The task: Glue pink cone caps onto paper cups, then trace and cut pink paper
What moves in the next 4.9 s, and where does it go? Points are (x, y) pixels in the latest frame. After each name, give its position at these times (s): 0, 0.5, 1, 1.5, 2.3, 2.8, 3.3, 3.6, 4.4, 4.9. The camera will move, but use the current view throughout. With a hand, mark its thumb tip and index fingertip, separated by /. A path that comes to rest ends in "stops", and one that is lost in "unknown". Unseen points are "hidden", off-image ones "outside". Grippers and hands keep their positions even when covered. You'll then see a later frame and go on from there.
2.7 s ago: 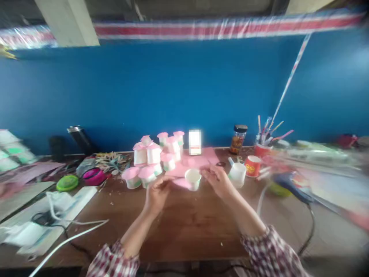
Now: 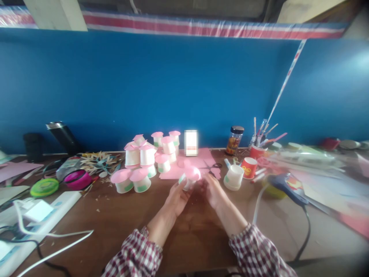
left hand: (187, 178)/(189, 177) (188, 178)/(190, 177) (188, 178)/(189, 177) (190, 180)/(190, 178) (190, 181)/(191, 179) (189, 180)/(189, 179) (180, 176)/(184, 174) (183, 178)/(189, 176) (182, 170)/(185, 171) (185, 175)/(186, 173)
right hand: (202, 172)/(203, 175) (195, 178)/(189, 169) (200, 175)/(196, 169) (200, 174)/(198, 170) (199, 177)/(193, 170) (195, 179)/(196, 166) (190, 182)/(196, 168) (189, 183)/(192, 174) (188, 187)/(190, 176) (187, 188)/(190, 177)

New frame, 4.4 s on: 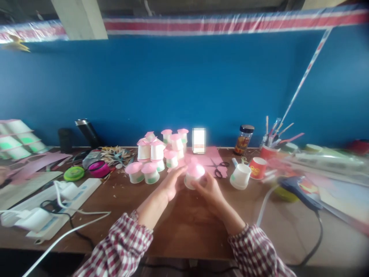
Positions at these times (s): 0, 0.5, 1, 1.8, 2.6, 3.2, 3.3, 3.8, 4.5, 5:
white paper cup with green print: (191, 181) (192, 181) (192, 180) (174, 177) (163, 179) stops
pink paper cone cap: (195, 170) (195, 170) (196, 170) (176, 168) (162, 171) stops
left hand: (188, 165)/(191, 167) (191, 169)/(192, 168) (191, 168)/(193, 167) (173, 207)/(176, 206) (145, 179)/(126, 170) (143, 181)/(125, 173) (143, 181)/(125, 173) (142, 181)/(126, 174) (143, 182)/(129, 173) (138, 179)/(129, 172)
right hand: (193, 182)/(196, 172) (192, 182)/(196, 173) (192, 181)/(196, 172) (175, 180)/(179, 169) (160, 182)/(166, 174) (162, 183)/(169, 171) (167, 180)/(171, 172) (190, 162)/(192, 159) (190, 161)/(192, 159) (196, 160)/(197, 160)

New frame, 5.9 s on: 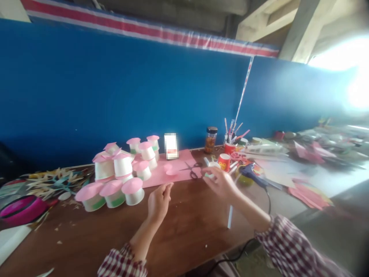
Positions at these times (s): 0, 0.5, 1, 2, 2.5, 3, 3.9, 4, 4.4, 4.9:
white paper cup with green print: hidden hidden (212, 181) (182, 191) stops
blue hot glue gun: (253, 174) (253, 174) (253, 174) (253, 174) (252, 171) (258, 164) (215, 199) (211, 203) (211, 207) (209, 207)
left hand: (171, 185)/(172, 186) (170, 187)/(173, 192) (170, 186)/(174, 193) (186, 198)/(179, 181) (184, 197)/(179, 182) stops
right hand: (205, 177)/(203, 171) (214, 168)/(214, 159) (216, 164)/(217, 152) (223, 180)/(224, 167) (252, 176)/(253, 170) (254, 176)/(257, 183) (215, 212)/(211, 204) (214, 215)/(211, 209) (215, 218)/(209, 208) (214, 218)/(207, 207)

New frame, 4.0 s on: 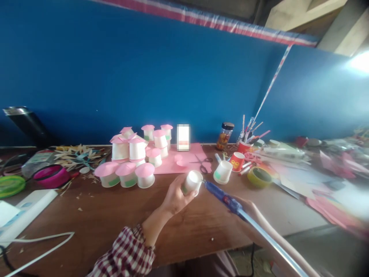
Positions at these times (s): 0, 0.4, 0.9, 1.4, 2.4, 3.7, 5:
white paper cup with green print: (192, 182) (192, 182) (192, 182) (191, 182) (187, 179) (171, 174) (173, 181)
pink paper cone cap: (182, 161) (182, 161) (182, 161) (182, 161) (182, 161) (186, 152) (174, 171)
blue hot glue gun: (225, 199) (224, 203) (223, 202) (223, 202) (268, 174) (267, 179) (267, 179)
left hand: (195, 191)/(193, 175) (195, 190)/(194, 175) (195, 189)/(193, 175) (195, 189)/(193, 175) (193, 186)/(188, 173) (175, 179)/(168, 168) (179, 182)/(171, 170)
right hand: (226, 211)/(222, 205) (227, 214)/(220, 203) (226, 214)/(219, 202) (226, 215)/(218, 201) (269, 179)/(275, 171) (194, 153)/(194, 152) (182, 167)/(185, 166)

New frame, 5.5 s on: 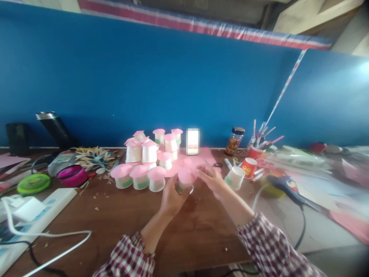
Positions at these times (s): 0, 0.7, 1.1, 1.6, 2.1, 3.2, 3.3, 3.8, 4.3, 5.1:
white paper cup with green print: (184, 185) (184, 185) (184, 185) (184, 185) (184, 184) (180, 184) (177, 184) (118, 197) stops
pink paper cone cap: (187, 175) (186, 175) (186, 175) (185, 174) (185, 171) (179, 172) (173, 173) (111, 187) stops
left hand: (190, 186)/(183, 173) (189, 187)/(185, 177) (188, 187)/(184, 177) (189, 186)/(184, 179) (188, 186)/(185, 180) (186, 184)/(178, 175) (180, 185)/(174, 176) (125, 196)/(112, 194) (121, 196)/(101, 191) (176, 217)/(164, 195)
right hand: (196, 170)/(196, 169) (198, 188)/(189, 183) (197, 189)/(189, 183) (197, 186)/(189, 178) (196, 185)/(188, 177) (197, 187)/(196, 186) (203, 186)/(200, 192) (225, 194)/(223, 198) (217, 204)/(215, 206) (214, 206)/(213, 211)

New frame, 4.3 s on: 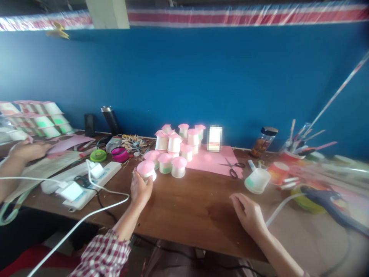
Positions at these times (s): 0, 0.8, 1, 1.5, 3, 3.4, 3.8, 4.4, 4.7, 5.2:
white paper cup with green print: hidden hidden hidden hidden hidden (257, 183) (255, 182) (259, 203) (235, 193) (221, 182)
white paper cup with a spout: (257, 180) (257, 180) (257, 180) (257, 180) (260, 174) (263, 171) (272, 165) (259, 179) stops
left hand: (151, 174)/(137, 167) (193, 199)/(184, 179) (209, 181)/(208, 169) (211, 175)/(211, 168) (260, 190)/(247, 164) (260, 191)/(249, 167) (254, 192)/(250, 174) (263, 210)/(261, 188) (241, 201)/(236, 183) (226, 188)/(222, 173)
right hand: (233, 198)/(231, 200) (230, 200)/(228, 204) (224, 198)/(222, 200) (256, 171)/(258, 163) (264, 166)/(270, 155) (266, 163)/(271, 153) (286, 157)/(291, 148) (262, 198)/(263, 183) (280, 198)/(282, 182) (330, 205)/(333, 199)

